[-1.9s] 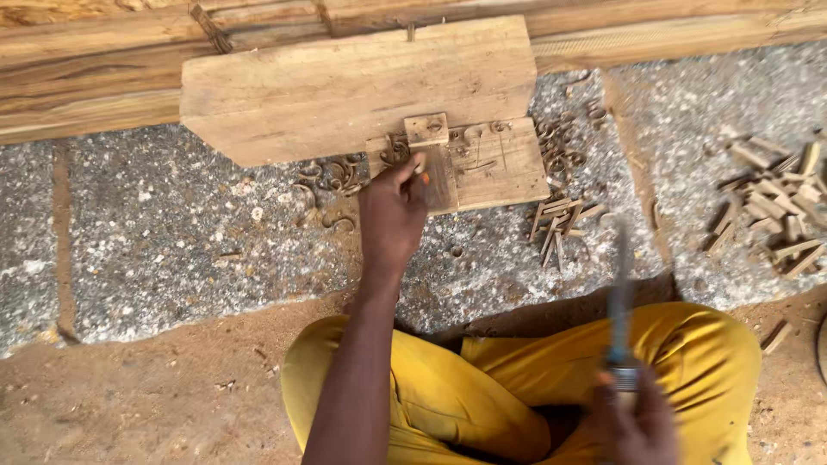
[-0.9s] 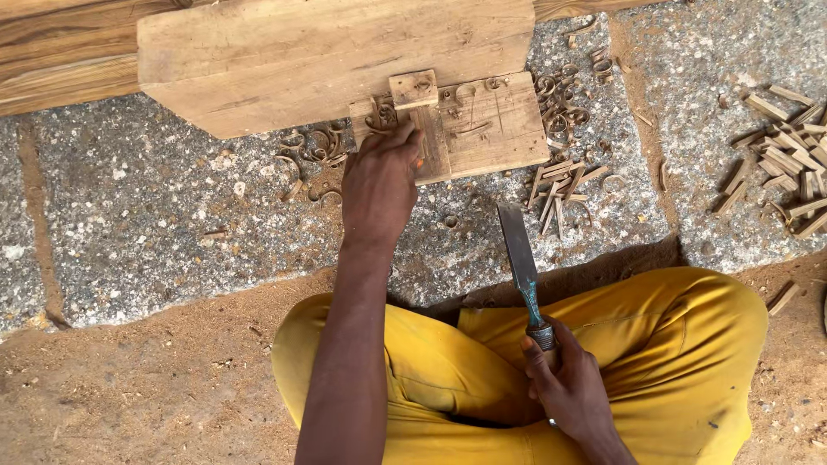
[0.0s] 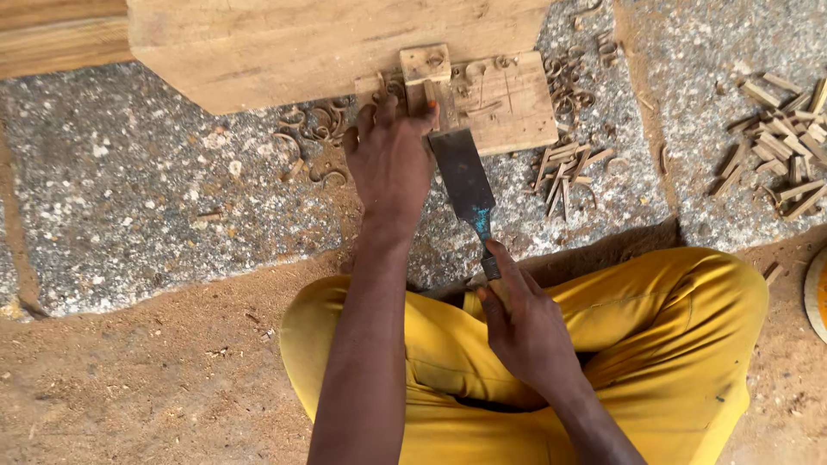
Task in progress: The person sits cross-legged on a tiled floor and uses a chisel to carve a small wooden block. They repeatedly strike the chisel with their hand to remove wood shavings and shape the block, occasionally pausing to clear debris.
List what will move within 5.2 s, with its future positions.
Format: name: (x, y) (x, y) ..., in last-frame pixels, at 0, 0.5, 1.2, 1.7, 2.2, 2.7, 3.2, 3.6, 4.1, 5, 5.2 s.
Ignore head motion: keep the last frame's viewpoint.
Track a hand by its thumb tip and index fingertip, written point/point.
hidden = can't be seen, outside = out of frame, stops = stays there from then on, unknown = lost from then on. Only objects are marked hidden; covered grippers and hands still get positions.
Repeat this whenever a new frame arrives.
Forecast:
wide-blade chisel with wooden handle: (478, 217) (463, 218) (467, 217) (481, 210) (472, 209) (451, 194) (438, 142) (484, 190) (491, 195) (495, 209) (495, 209)
left hand: (411, 143)/(431, 115) (418, 145)/(431, 113) (424, 143)/(430, 114) (424, 142)/(427, 112) (416, 141)/(424, 110) (525, 194)/(569, 186) (517, 144)/(545, 133) (346, 116)/(355, 92) (417, 82)/(427, 63) (403, 126)/(431, 103) (410, 130)/(429, 98)
right hand: (484, 293)/(496, 237) (466, 291)/(476, 240) (469, 284)/(477, 241) (494, 269)/(498, 232) (484, 268)/(487, 230) (460, 273)/(472, 235) (440, 223)/(441, 187) (480, 238)/(494, 192) (492, 262)/(503, 222) (492, 278)/(503, 230) (493, 280)/(504, 231)

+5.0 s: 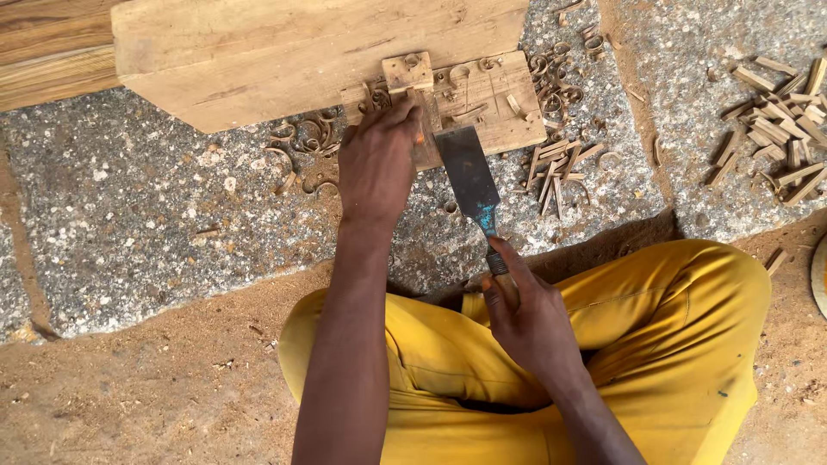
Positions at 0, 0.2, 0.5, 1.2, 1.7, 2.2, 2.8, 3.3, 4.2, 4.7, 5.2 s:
wide-blade chisel with wooden handle: (485, 216) (484, 216) (489, 218) (477, 216) (468, 220) (460, 216) (435, 170) (516, 231) (498, 235) (497, 230) (467, 222)
left hand: (390, 135)/(417, 110) (396, 138)/(415, 106) (403, 138)/(421, 109) (393, 140)/(420, 104) (398, 140)/(413, 105) (407, 153)/(418, 125) (430, 153)/(430, 112) (408, 143)/(427, 117) (425, 143)/(433, 123) (406, 149)/(432, 122) (413, 152)/(427, 127)
right hand: (485, 285)/(494, 237) (485, 288)/(495, 238) (490, 288)/(499, 242) (483, 289)/(490, 244) (476, 289)/(482, 243) (464, 280)/(471, 234) (438, 234)/(442, 187) (510, 293)/(522, 256) (500, 300)/(510, 256) (501, 303)/(511, 253) (475, 294)/(482, 246)

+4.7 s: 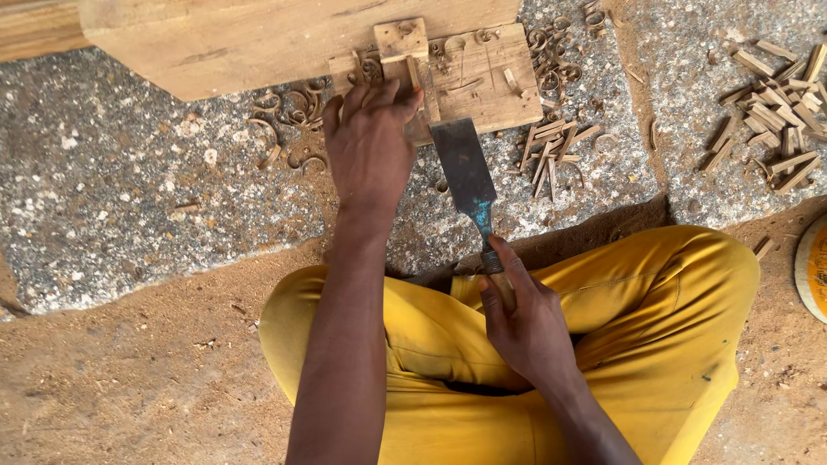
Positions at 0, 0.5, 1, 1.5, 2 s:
wide-blade chisel with wooden handle: (479, 211) (448, 202) (445, 200) (433, 173) (463, 161)
left hand: (389, 127)/(416, 99) (396, 130)/(410, 104) (398, 131)/(408, 100) (437, 170)/(442, 137) (397, 145)/(404, 98)
right hand: (481, 285)/(493, 235) (455, 275)/(463, 227) (453, 270)/(459, 221) (447, 255)/(451, 211) (466, 234)/(471, 188)

